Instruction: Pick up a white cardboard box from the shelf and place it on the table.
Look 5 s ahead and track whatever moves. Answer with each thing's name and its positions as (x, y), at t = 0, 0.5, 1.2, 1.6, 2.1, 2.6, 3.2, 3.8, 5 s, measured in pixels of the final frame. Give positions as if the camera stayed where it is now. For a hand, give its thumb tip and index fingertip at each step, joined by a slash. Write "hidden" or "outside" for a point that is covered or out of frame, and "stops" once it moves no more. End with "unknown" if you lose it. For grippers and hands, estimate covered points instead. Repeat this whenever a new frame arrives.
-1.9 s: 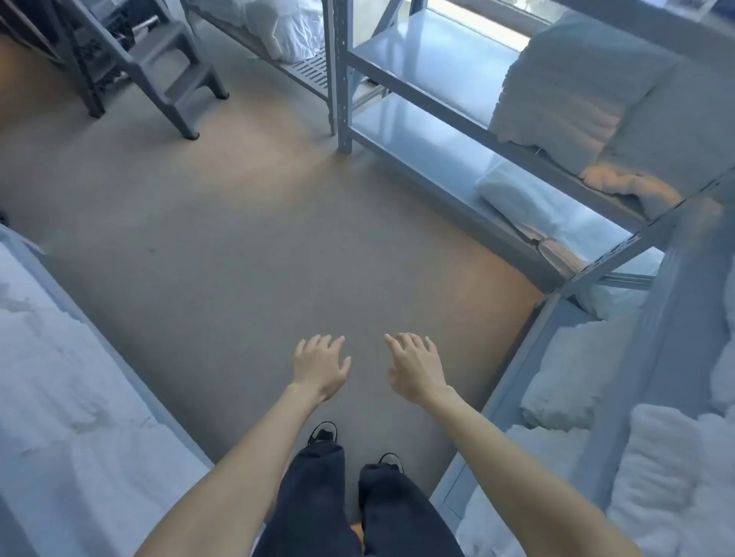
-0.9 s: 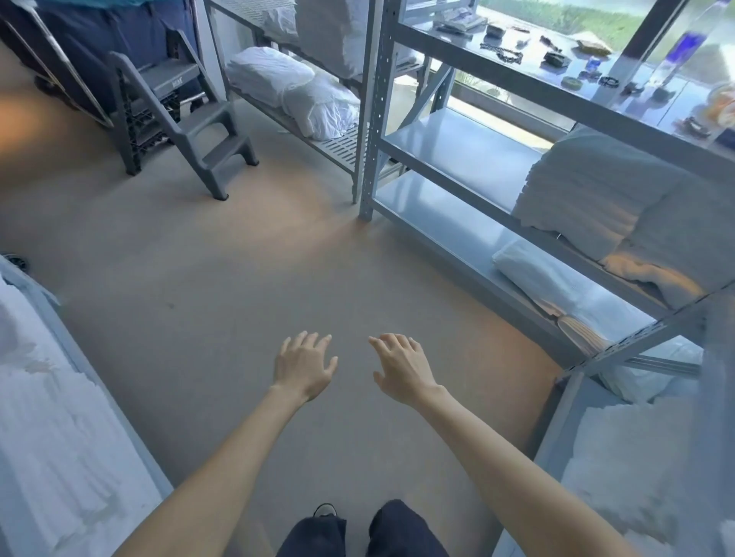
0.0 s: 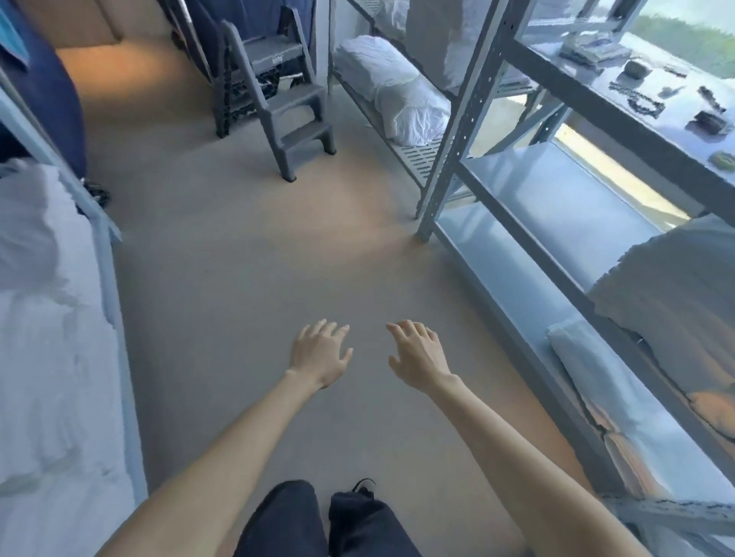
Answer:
left hand: (351, 344)/(347, 319) (229, 315)/(220, 301) (112, 251)/(96, 244) (90, 215)/(67, 215) (4, 214)/outside outside outside outside outside
right hand: (392, 352)/(389, 321) (282, 296)/(269, 273) (173, 226)/(154, 212) (132, 185)/(106, 175) (52, 186)/(17, 181) outside outside outside outside

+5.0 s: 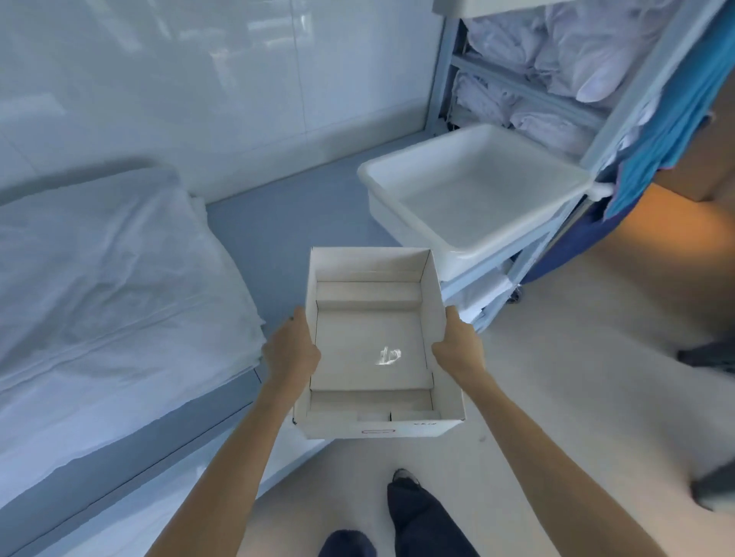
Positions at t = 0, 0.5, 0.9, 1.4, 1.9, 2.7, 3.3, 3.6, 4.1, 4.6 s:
white cardboard box: (377, 342) (509, 481) outside outside hidden hidden hidden hidden hidden hidden
left hand: (298, 340)/(297, 318) (432, 420)/(446, 403) outside outside unknown
right hand: (452, 347)/(447, 329) outside/(628, 541) outside unknown

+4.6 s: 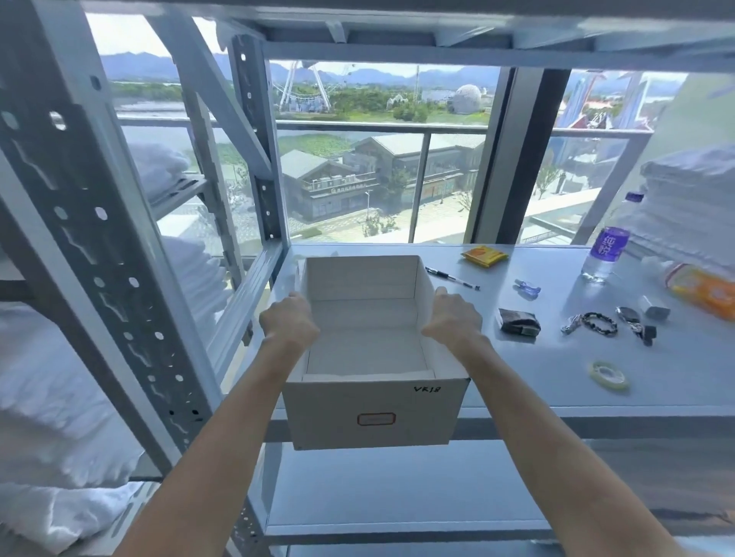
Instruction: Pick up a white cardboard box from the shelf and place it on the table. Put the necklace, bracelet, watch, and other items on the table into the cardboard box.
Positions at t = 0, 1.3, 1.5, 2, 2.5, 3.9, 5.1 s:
white cardboard box: (370, 350) (350, 343) stops
silver chain necklace with cross: (455, 350) (455, 350) (455, 350) (455, 350) (455, 350) (545, 368) (528, 329)
left hand: (297, 323)/(292, 304) (534, 361)/(534, 345) (564, 393)/(549, 371) (526, 396)/(523, 380) (474, 367)/(478, 357) (496, 368)/(491, 347) (476, 356)/(486, 336)
right hand: (435, 326)/(439, 304) (618, 396)/(616, 372) (659, 407)/(648, 385) (588, 391)/(570, 377) (502, 374)/(487, 359) (582, 373)/(581, 368) (537, 318)/(530, 314)

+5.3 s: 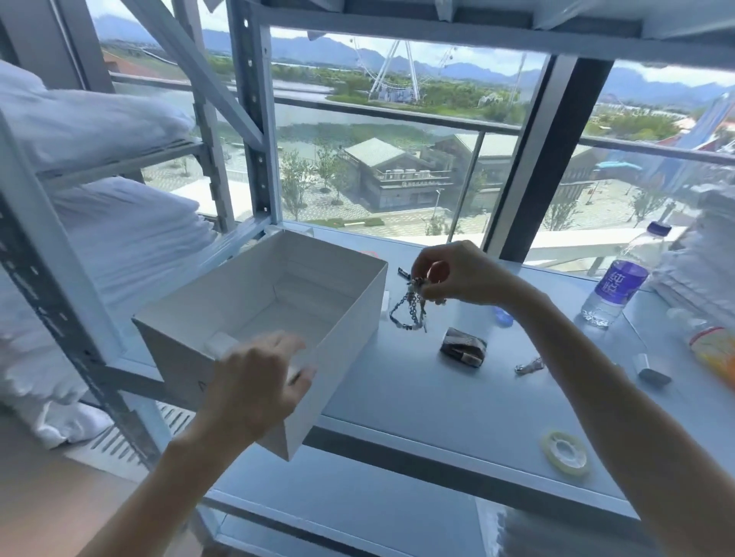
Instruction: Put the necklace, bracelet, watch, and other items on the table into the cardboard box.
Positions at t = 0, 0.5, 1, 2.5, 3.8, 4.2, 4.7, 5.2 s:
white cardboard box: (266, 333) (263, 345) (312, 361) (325, 362) (334, 358) stops
silver chain necklace with cross: (409, 303) (285, 297) (253, 304) (262, 325) stops
dark beaded bracelet: (564, 372) (564, 372) (564, 372) (564, 372) (564, 372) (563, 371) (665, 468) outside
left hand: (313, 372)/(304, 363) (215, 379)/(177, 394) (162, 374)/(144, 377) (246, 370)/(255, 368) (566, 468)/(562, 430) (550, 433)/(542, 396) (642, 478)/(636, 458) (696, 506)/(689, 491)
right hand: (422, 296)/(415, 286) (285, 275)/(277, 266) (255, 283)/(244, 278) (369, 330)/(364, 315) (623, 449)/(608, 417) (586, 395)/(567, 376) (695, 493)/(686, 487) outside

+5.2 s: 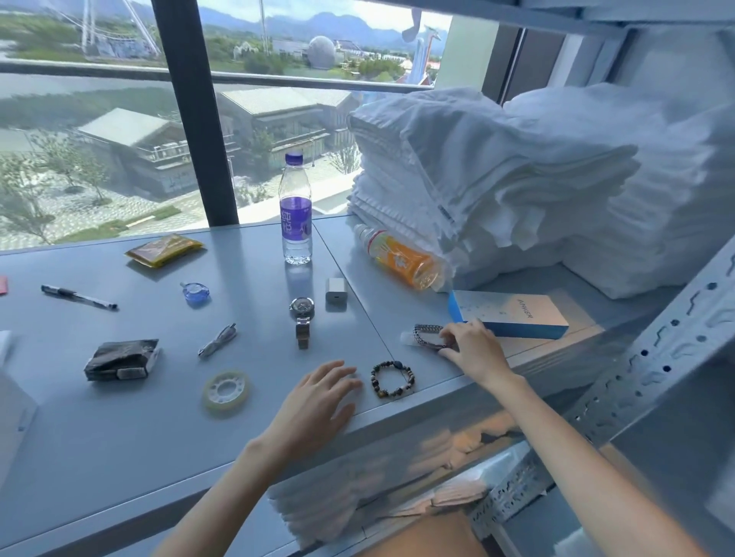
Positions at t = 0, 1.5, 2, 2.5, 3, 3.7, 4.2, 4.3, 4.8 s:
white cardboard box: (11, 431) (11, 431) (11, 431) (11, 431) (11, 431) outside outside outside outside
dark beaded bracelet: (393, 380) (384, 384) (323, 370) (91, 451) outside outside outside outside outside
silver link bracelet: (431, 336) (381, 375) (319, 362) (80, 434) outside outside outside outside outside
left hand: (353, 402)/(357, 387) (353, 405)/(354, 387) (312, 407)/(295, 375) (2, 538)/outside outside outside outside outside outside
right hand: (439, 345)/(441, 334) (405, 380)/(402, 373) (340, 358)/(331, 349) (116, 427)/(94, 408) outside outside outside outside outside

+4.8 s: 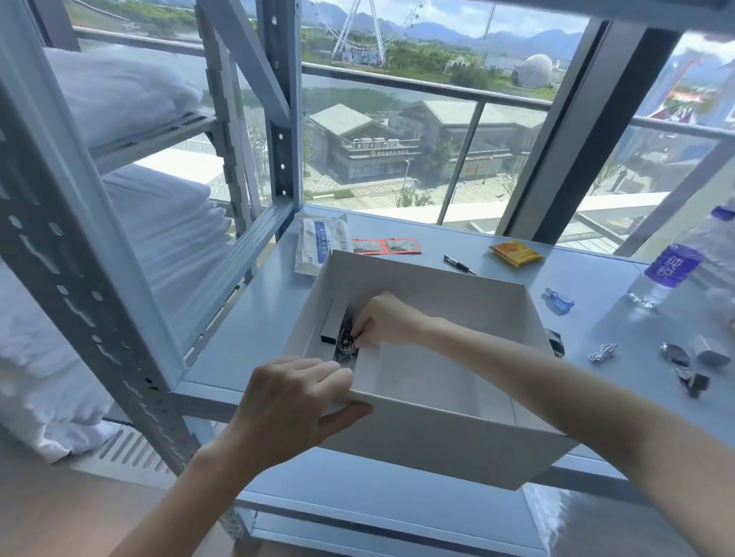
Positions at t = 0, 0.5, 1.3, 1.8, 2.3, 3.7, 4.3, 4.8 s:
white cardboard box: (425, 368) (405, 364) (369, 360) (369, 360) (369, 360) (369, 360) (369, 360) (410, 356)
metal wristwatch with black dial: (683, 366) (683, 366) (683, 366) (679, 370) (679, 419) (670, 426) (618, 336) (459, 285)
left hand: (370, 393)/(322, 396) (407, 403)/(362, 404) (653, 489)/(643, 437) (638, 422)/(606, 407) (638, 416)/(630, 398) (636, 425)/(637, 417) (585, 416)/(544, 381) (367, 389)/(325, 397)
right hand: (363, 340)/(357, 339) (469, 332)/(452, 319) (734, 431)/(716, 419) (703, 404)/(688, 395) (722, 414)/(720, 409) (700, 431)/(688, 401) (650, 348)/(639, 301) (476, 298)/(464, 246)

